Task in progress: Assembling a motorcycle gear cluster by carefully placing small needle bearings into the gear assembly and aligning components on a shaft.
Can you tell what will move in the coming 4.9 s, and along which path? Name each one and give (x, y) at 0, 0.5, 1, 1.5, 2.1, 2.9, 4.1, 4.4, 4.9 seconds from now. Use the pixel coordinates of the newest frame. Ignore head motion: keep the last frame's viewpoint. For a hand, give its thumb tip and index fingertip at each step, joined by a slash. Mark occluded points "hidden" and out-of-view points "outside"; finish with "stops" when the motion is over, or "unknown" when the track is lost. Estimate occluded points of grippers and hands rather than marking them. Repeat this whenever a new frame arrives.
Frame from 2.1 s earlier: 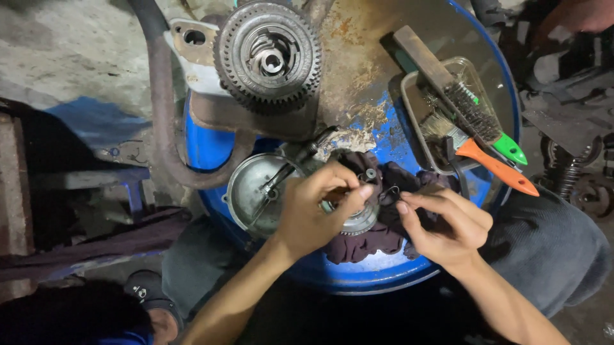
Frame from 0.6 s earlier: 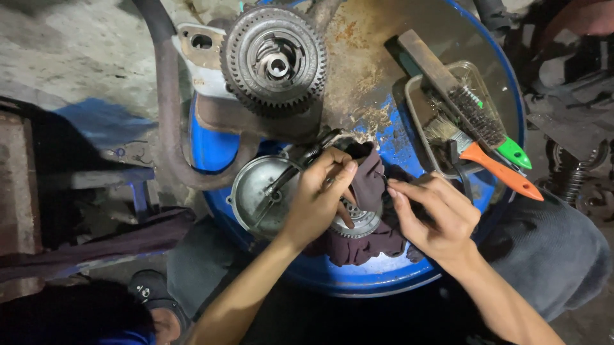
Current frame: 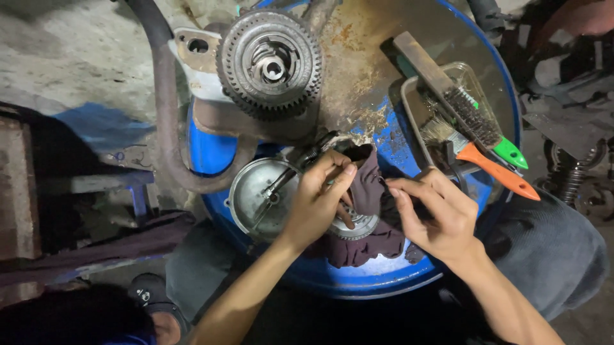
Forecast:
steel gear cluster on shaft: (354, 217) (356, 218) (357, 218) (356, 217) (356, 214) (361, 207) (361, 205) (359, 200) (357, 201)
small wire spring clip: (382, 180) (380, 181) (377, 177) (375, 176) (395, 171) (404, 173) (383, 196) (385, 199) (378, 194)
dark purple rag: (370, 206) (370, 207) (371, 207) (373, 209) (374, 212) (384, 230) stops
left hand: (352, 169)/(353, 174) (357, 174)/(358, 178) (359, 171)/(360, 172) (358, 172)/(357, 177) (359, 176)/(357, 175) (375, 196)/(363, 180) (380, 197)/(367, 172) (381, 186)/(366, 158) (379, 177)/(361, 158)
right hand: (397, 185)/(389, 184) (392, 184)/(387, 185) (389, 179)/(385, 180) (398, 182)/(385, 182) (411, 180)/(401, 175) (421, 178)/(420, 184) (390, 202)/(388, 200) (395, 207)/(390, 201) (385, 200)/(379, 194)

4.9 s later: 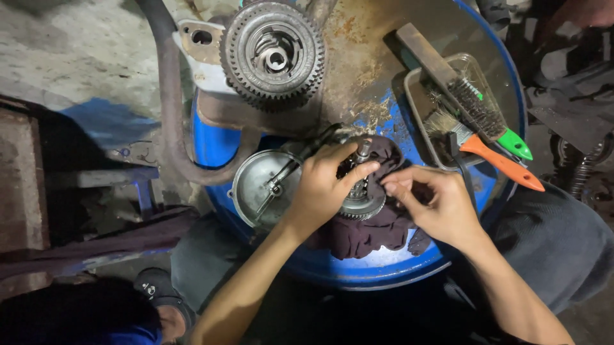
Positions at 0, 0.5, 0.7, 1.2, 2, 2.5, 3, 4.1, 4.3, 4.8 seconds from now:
left hand: (380, 165)/(363, 147) (383, 164)/(365, 145) (380, 169)/(364, 149) (380, 173)/(371, 144) (380, 181)/(373, 152) (385, 187)/(370, 148) (360, 212)/(370, 147) (362, 200)/(365, 152) stops
right hand: (387, 189)/(381, 183) (384, 185)/(379, 183) (380, 194)/(374, 186) (376, 192)/(371, 192) (377, 192)/(380, 190) (378, 190)/(387, 201) (375, 189)/(385, 202) (377, 199)/(381, 198) (381, 197)/(386, 199) (379, 195)/(373, 182)

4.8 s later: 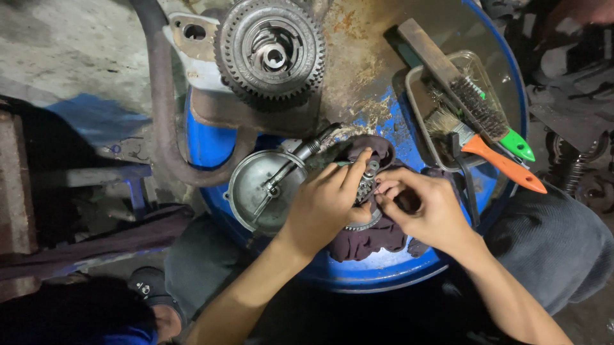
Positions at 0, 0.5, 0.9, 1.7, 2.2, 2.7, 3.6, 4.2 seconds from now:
steel gear cluster on shaft: (365, 190) (363, 190) (358, 193) (356, 194) (357, 194) (360, 193) (359, 207) (355, 200)
left hand: (363, 202)/(369, 152) (362, 205)/(367, 151) (353, 218)/(360, 159) (349, 213)/(363, 154) (351, 213)/(361, 158) (357, 209)/(363, 159) (351, 219)/(375, 176) (367, 245)/(358, 152)
right hand: (381, 198)/(374, 185) (376, 204)/(374, 195) (373, 202)/(369, 204) (380, 195)/(371, 192) (381, 194)/(385, 187) (379, 187)/(386, 191) (380, 180)/(388, 192) (379, 172)/(371, 167)

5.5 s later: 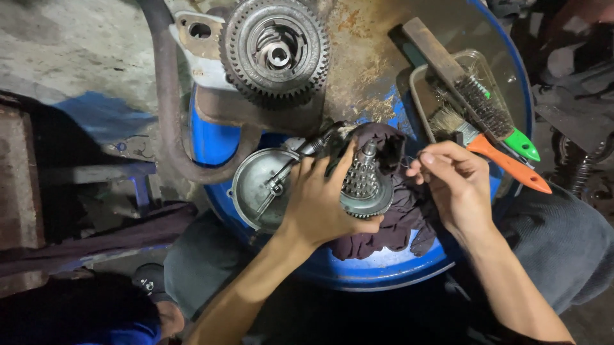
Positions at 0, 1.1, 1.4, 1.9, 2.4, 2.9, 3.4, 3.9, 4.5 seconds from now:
small wire spring clip: (408, 162) (377, 173) (376, 169) (383, 184) (393, 175) (391, 179) (392, 186) (382, 197) (376, 189)
left hand: (381, 225)/(353, 143) (398, 208)/(352, 144) (394, 207)/(351, 143) (390, 209)/(351, 145) (382, 196)/(350, 140) (377, 189)/(375, 191) (366, 184)/(363, 183) (362, 188)/(365, 183) (370, 189)/(373, 182)
right hand: (425, 155)/(419, 154) (382, 172)/(380, 172) (387, 170)/(380, 173) (390, 186)/(387, 189) (407, 168)/(399, 169) (414, 172)/(411, 177) (407, 177)/(410, 175) (379, 196)/(393, 194) (386, 187)/(389, 199)

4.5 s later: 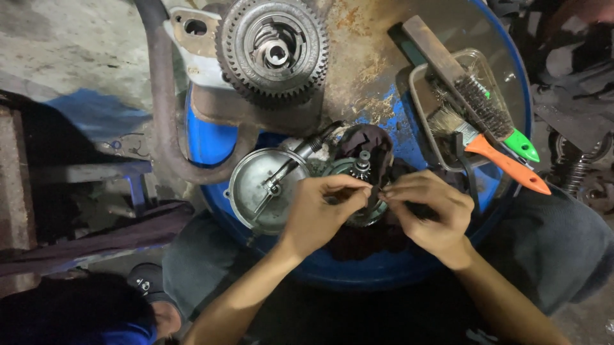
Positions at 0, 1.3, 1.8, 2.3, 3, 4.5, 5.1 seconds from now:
small wire spring clip: (375, 191) (366, 188) (369, 181) (373, 174) (375, 170) (375, 177) (371, 190)
left hand: (369, 191)/(372, 184) (364, 193)/(364, 191) (363, 194)/(349, 187) (359, 187)/(355, 192) (360, 198)/(350, 195) (343, 184)/(335, 186) (346, 190)/(337, 191)
right hand: (385, 189)/(388, 201) (371, 188)/(370, 189) (373, 181)/(380, 181) (377, 173)/(383, 174) (376, 169)/(385, 171) (377, 173)/(379, 173) (378, 182)/(369, 189)

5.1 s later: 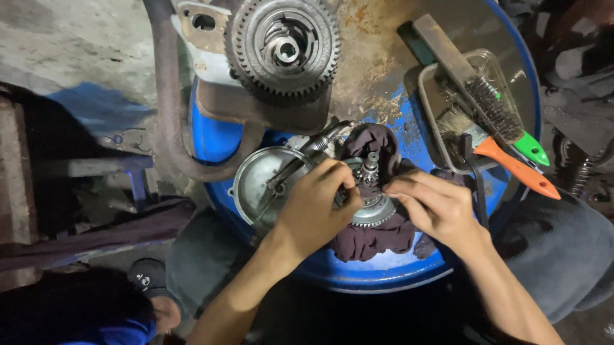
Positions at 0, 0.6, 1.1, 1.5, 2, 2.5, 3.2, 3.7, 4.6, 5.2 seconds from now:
left hand: (355, 190)/(346, 191) (354, 194)/(342, 191) (357, 195)/(349, 194) (363, 195)/(351, 184) (364, 190)/(355, 189) (367, 189)/(361, 192) (362, 193)/(357, 200) (366, 197)/(358, 201) (367, 192)/(362, 197) (359, 200)/(353, 203)
right hand: (389, 183)/(379, 190) (392, 193)/(383, 191) (395, 191)/(387, 189) (393, 183)/(387, 185) (377, 190)/(384, 188) (385, 185)/(388, 197) (384, 187)/(387, 209) (387, 182)/(387, 213) (393, 172)/(394, 204) (385, 184)/(381, 205)

